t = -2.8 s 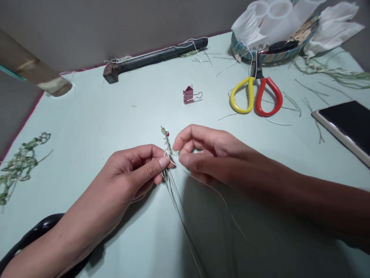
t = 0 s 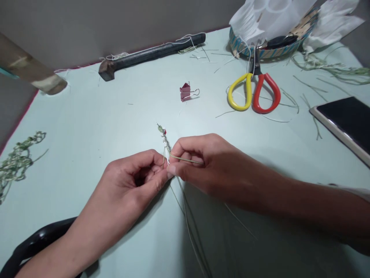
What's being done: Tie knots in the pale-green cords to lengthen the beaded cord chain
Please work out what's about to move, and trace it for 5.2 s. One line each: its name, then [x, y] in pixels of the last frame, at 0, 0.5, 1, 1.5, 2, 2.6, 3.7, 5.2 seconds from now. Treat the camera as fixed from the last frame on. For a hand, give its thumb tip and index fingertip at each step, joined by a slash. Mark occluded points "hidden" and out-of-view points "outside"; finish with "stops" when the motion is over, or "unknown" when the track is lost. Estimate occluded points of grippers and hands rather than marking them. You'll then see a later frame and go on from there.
pale-green beaded cord chain with loose strands: [168, 154] [168, 153] [168, 153] [169, 152] [166, 152] [163, 150] [165, 151] [176, 161]
left hand: [188, 172]/[167, 185] [179, 168]/[168, 181] [172, 156]/[167, 150] [179, 165]/[168, 152] [167, 164]/[162, 165] [168, 153]/[161, 160] [171, 152]/[160, 164] [95, 268]/[99, 251]
right hand: [173, 165]/[181, 177] [175, 164]/[183, 176] [171, 166]/[184, 177] [173, 162]/[184, 177] [173, 155]/[189, 175] [174, 156]/[187, 171] [184, 149]/[185, 157] [323, 212]/[299, 211]

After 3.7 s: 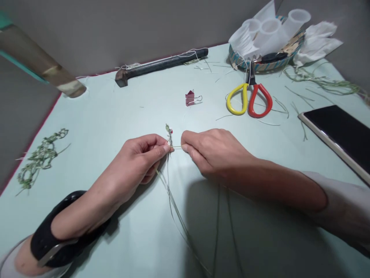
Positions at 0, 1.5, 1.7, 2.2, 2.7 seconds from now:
pale-green beaded cord chain with loose strands: [171, 148] [181, 154] stops
left hand: [176, 147]/[168, 157] [110, 243]/[110, 234] [111, 263]/[110, 227] outside/[191, 272] outside/[210, 253]
right hand: [188, 147]/[188, 154] [303, 198]/[287, 201] [292, 203]/[268, 187] outside/[234, 253] [234, 251]/[210, 227]

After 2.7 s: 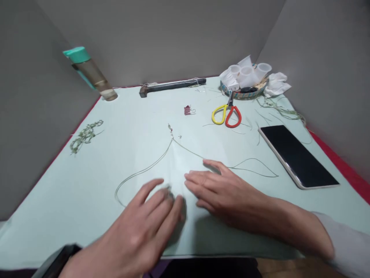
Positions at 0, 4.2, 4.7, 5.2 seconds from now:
left hand: [170, 205]/[182, 194] [145, 192]/[168, 183] [136, 236]/[158, 214] unknown

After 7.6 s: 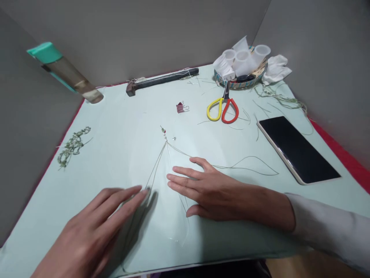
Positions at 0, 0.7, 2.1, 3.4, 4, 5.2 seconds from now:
right hand: [183, 211]/[169, 183] [184, 206]/[167, 191] unknown

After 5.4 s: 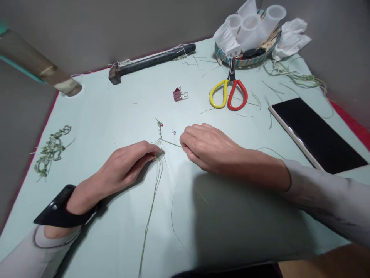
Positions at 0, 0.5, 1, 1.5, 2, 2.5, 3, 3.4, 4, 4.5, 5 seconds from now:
pale-green beaded cord chain with loose strands: [161, 142] [161, 141] [164, 142] [160, 146] [160, 149] [158, 151] [157, 153] [157, 156] [160, 147] stops
left hand: [150, 154]/[159, 158] [150, 159]/[159, 169] [160, 150]/[156, 161] [162, 152]/[159, 162] [165, 155]/[162, 164] [162, 157]/[162, 162] [162, 158]/[164, 157] [162, 158]/[164, 162] [162, 156]/[161, 164] [155, 154]/[162, 159] [148, 158]/[162, 164]
right hand: [191, 143]/[185, 151] [189, 144]/[184, 150] [188, 148]/[186, 154] [189, 170]/[189, 179] [172, 209]/[178, 227] [159, 162]/[165, 157] [166, 161]/[169, 168] [200, 136]/[220, 152] [168, 150]/[166, 157] [171, 148]/[167, 155] [175, 150]/[162, 151]

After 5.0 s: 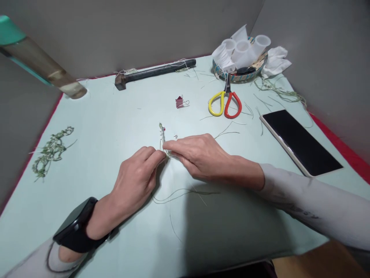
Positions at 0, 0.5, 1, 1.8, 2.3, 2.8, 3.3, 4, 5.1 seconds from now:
left hand: [152, 159]/[164, 166] [164, 160]/[166, 157] [116, 165]/[120, 174] [167, 154]/[166, 150] [164, 153]/[170, 161] [163, 154]/[167, 167] [163, 155]/[170, 164] [163, 154]/[167, 166] [162, 154]/[168, 162]
right hand: [177, 152]/[164, 154] [167, 153]/[167, 156] [167, 152]/[168, 155] [169, 152]/[166, 159] [177, 154]/[172, 163] [182, 148]/[170, 152] [193, 131]/[193, 141] [171, 146]/[168, 155] [172, 150]/[183, 158]

